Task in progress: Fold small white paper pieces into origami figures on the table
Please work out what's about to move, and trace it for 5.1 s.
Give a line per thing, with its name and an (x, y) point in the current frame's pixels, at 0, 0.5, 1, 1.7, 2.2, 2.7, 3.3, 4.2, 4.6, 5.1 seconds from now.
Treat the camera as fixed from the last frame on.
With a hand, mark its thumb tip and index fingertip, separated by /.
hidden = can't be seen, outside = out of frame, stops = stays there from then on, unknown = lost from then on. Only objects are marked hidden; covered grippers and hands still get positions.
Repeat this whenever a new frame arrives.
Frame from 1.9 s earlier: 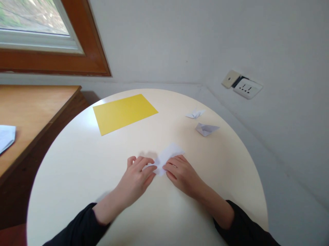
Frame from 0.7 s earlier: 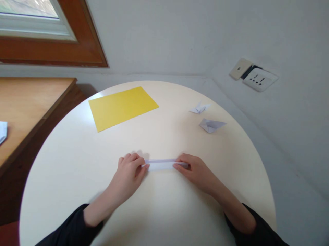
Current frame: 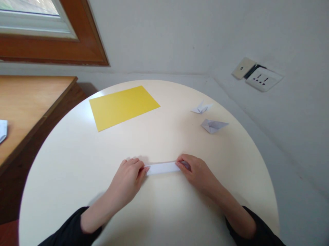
left hand: (147, 166)/(143, 177) (157, 179)/(161, 171) (173, 204)/(168, 177) (172, 202)/(167, 177) (172, 201)/(167, 176) unknown
right hand: (178, 162)/(177, 167) (177, 165)/(177, 169) (176, 164)/(176, 169) (177, 164)/(176, 169) (177, 164)/(176, 168) (177, 163)/(177, 167) (176, 163)/(176, 167) (176, 164)/(175, 165) (175, 164)/(175, 165) (186, 166)/(182, 158)

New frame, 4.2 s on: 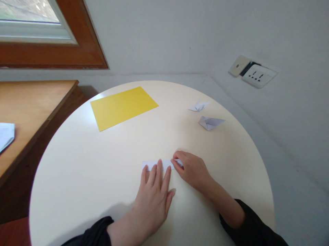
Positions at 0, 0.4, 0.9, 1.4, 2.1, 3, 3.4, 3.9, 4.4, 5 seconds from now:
small white paper piece: (163, 165) (163, 165) (165, 165) (164, 165) (162, 164) (161, 165) (161, 164) (160, 164) (156, 160) (156, 163)
left hand: (175, 189)/(170, 168) (173, 190)/(171, 168) (172, 189)/(171, 168) (171, 188)/(171, 169) (157, 186)/(156, 169) (144, 187)/(148, 170) (141, 187)/(144, 169) (141, 170)/(143, 169) (145, 169)/(141, 154) (143, 168)/(148, 168)
right hand: (174, 160)/(174, 162) (174, 160)/(174, 162) (184, 161)/(181, 155) (176, 183)/(165, 167) (169, 182)/(163, 168) (167, 183)/(160, 169) (183, 184)/(176, 170) (182, 169)/(178, 171) (161, 166)/(160, 154) (160, 166)/(155, 162)

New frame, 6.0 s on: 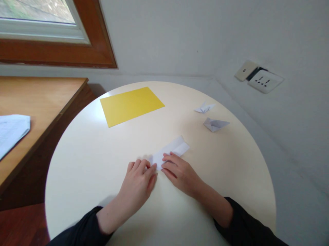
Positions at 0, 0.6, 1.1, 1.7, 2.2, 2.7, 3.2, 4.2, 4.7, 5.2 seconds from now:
small white paper piece: (168, 153) (170, 153) (169, 153) (169, 152) (169, 151) (168, 151) (167, 162) stops
left hand: (153, 172)/(157, 166) (151, 171)/(156, 167) (151, 170)/(155, 167) (119, 125)/(118, 121) (121, 126)/(121, 125) (121, 123)/(120, 125) (119, 123)/(120, 125) (112, 120)/(100, 110) (113, 123)/(114, 122) (112, 121)/(113, 120)
right hand: (163, 168)/(162, 171) (164, 164)/(162, 167) (161, 170)/(160, 169) (162, 167)/(161, 170) (162, 166)/(161, 170) (162, 167)/(160, 168) (137, 114)/(138, 116) (135, 108)/(140, 113) (140, 108)/(142, 108) (137, 112)/(138, 110)

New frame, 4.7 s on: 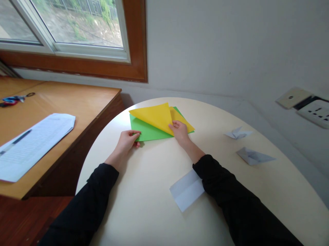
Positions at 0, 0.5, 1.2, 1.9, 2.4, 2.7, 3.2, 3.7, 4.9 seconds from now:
small white paper piece: (190, 189) (190, 189) (190, 189) (191, 190) (227, 178) (213, 173) (188, 185) (188, 185) (185, 167)
yellow paper sheet: (161, 119) (160, 120) (159, 122) (158, 127) stops
left hand: (141, 135)/(142, 134) (140, 133)/(141, 131) (137, 131)/(139, 133) (136, 131)/(137, 132) (132, 129)/(130, 128) (143, 134)/(141, 135) (184, 169)/(179, 179) (185, 171)/(180, 182) (186, 170)/(184, 173)
right hand: (167, 123)/(169, 123) (164, 127)/(165, 125) (159, 133)/(161, 137) (189, 195)/(181, 182) (221, 160)/(216, 162) (214, 161)/(216, 170) (193, 173)/(188, 175) (194, 174)/(191, 179) (201, 175)/(190, 163)

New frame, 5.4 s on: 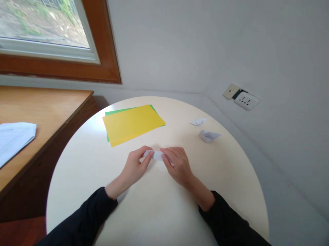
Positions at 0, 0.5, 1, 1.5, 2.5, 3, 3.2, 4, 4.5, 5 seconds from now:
small white paper piece: (158, 156) (157, 159) (161, 154) (165, 156) (168, 156) stops
left hand: (152, 152)/(154, 155) (156, 158)/(158, 160) (150, 151)/(151, 153) (150, 151)/(152, 153) (154, 162)/(155, 159) (151, 163)/(155, 159) (153, 160)/(153, 159) (156, 162)/(150, 171) (154, 165)/(152, 171) (154, 165)/(151, 171)
right hand: (163, 155)/(160, 151) (160, 158)/(157, 161) (175, 156)/(173, 158) (180, 151)/(178, 157) (183, 150)/(180, 149) (182, 149)/(179, 150) (181, 149)/(178, 151) (160, 171)/(160, 172) (162, 168)/(161, 172) (160, 167)/(162, 171)

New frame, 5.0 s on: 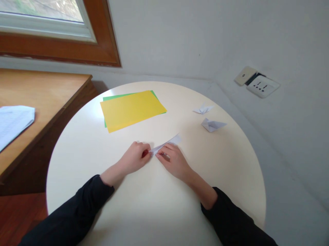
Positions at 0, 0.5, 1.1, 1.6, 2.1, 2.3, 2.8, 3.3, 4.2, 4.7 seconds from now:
small white paper piece: (166, 145) (165, 145) (166, 145) (166, 144) (167, 144) (167, 144) (167, 145) (167, 147) (175, 173) (179, 179)
left hand: (151, 153)/(148, 158) (151, 153)/(148, 158) (151, 153)/(148, 158) (148, 153)/(147, 153) (154, 177)/(163, 168) (153, 177)/(161, 165) (153, 175)/(160, 167) (154, 172)/(159, 164) (156, 168)/(164, 165) (156, 172)/(166, 166)
right hand: (158, 154)/(159, 158) (159, 152)/(160, 157) (159, 151)/(159, 156) (159, 152)/(159, 155) (158, 153)/(158, 155) (158, 152)/(158, 155) (160, 153)/(157, 153) (165, 153)/(161, 155) (172, 154)/(170, 157) (169, 156)/(166, 154)

